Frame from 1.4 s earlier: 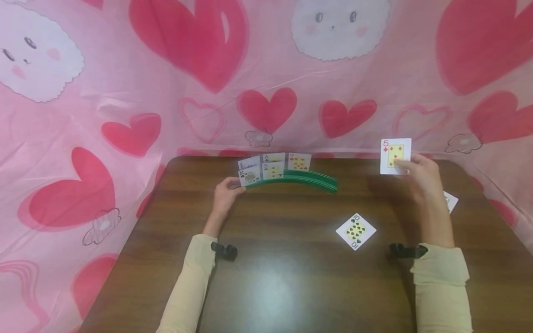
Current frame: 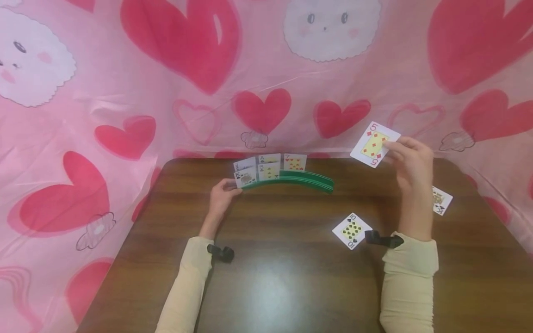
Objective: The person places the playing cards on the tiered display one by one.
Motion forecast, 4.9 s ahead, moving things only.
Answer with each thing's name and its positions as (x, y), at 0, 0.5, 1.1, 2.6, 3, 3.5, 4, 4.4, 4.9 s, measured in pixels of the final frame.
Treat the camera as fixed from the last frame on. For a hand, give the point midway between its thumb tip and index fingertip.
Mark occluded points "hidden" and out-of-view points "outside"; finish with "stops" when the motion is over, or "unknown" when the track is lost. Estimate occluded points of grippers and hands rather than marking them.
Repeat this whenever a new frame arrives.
five of diamonds card: (375, 144) (372, 142) (366, 142) (341, 149) (333, 150) (324, 153) (316, 158) (310, 160) (300, 165)
right hand: (392, 143) (389, 139) (382, 139) (357, 140) (347, 142) (336, 145) (326, 151) (319, 154) (309, 160)

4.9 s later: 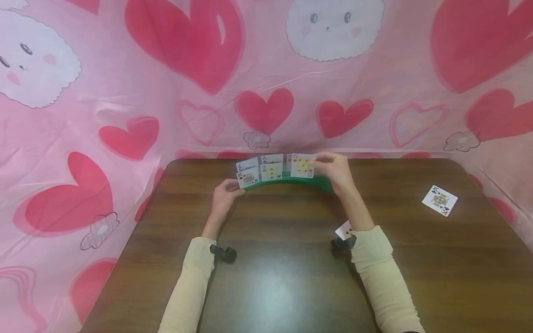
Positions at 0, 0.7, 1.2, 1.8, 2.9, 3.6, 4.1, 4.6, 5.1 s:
right hand: (311, 160) (305, 165) (304, 165) (304, 166) (304, 169) (304, 170) (315, 163) (345, 158) (382, 166)

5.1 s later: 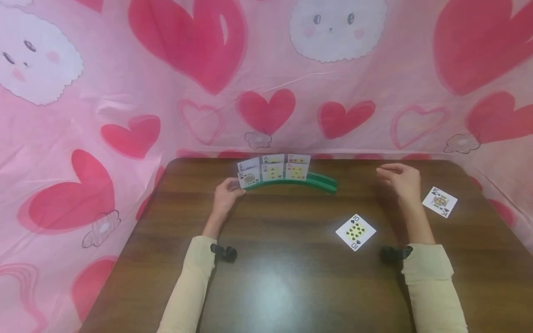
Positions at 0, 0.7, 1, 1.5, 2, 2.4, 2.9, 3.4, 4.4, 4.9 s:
king of clubs card: (440, 202) (440, 202) (432, 201) (422, 201) (398, 205) (394, 205) (387, 200) (380, 195) (364, 184) (365, 178)

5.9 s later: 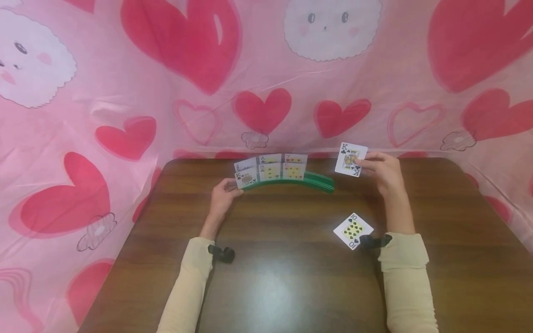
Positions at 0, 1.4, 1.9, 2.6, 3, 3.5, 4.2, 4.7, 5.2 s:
king of clubs card: (351, 159) (333, 158) (325, 162) (322, 164) stops
right hand: (360, 157) (346, 153) (336, 157) (333, 160) (332, 161) (330, 164) (335, 166) (352, 190) (363, 214)

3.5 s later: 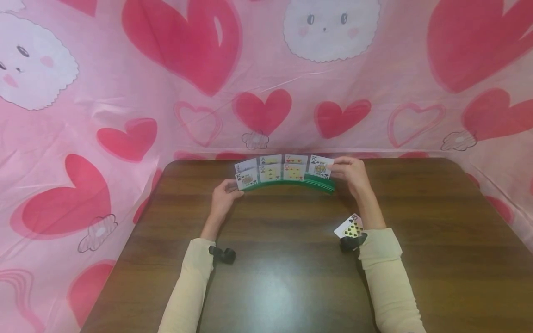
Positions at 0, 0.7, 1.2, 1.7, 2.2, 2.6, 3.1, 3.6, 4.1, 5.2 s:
ten of spades card: (353, 229) (353, 229) (353, 229) (352, 227) (350, 215) (352, 207) (357, 201) (382, 183) (385, 177) (387, 173)
right hand: (331, 165) (335, 167) (352, 190) (363, 214) (356, 207) (358, 201) (360, 200) (390, 179) (391, 171) (392, 166)

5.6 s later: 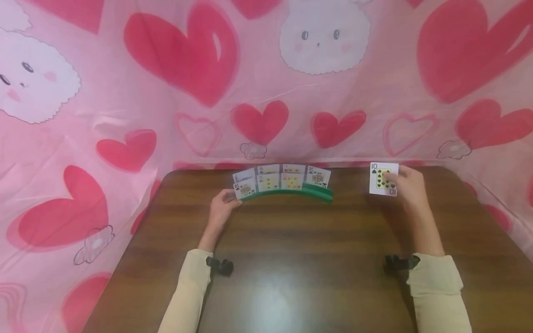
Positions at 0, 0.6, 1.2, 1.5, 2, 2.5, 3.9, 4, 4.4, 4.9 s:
ten of spades card: (384, 179) (388, 173) (386, 171) (382, 168) (375, 171) (371, 169) (339, 166) (336, 167) (326, 174) (320, 179)
right hand: (390, 172) (397, 165) (394, 162) (391, 162) (386, 163) (384, 163) (352, 161) (349, 163) (337, 169) (332, 174)

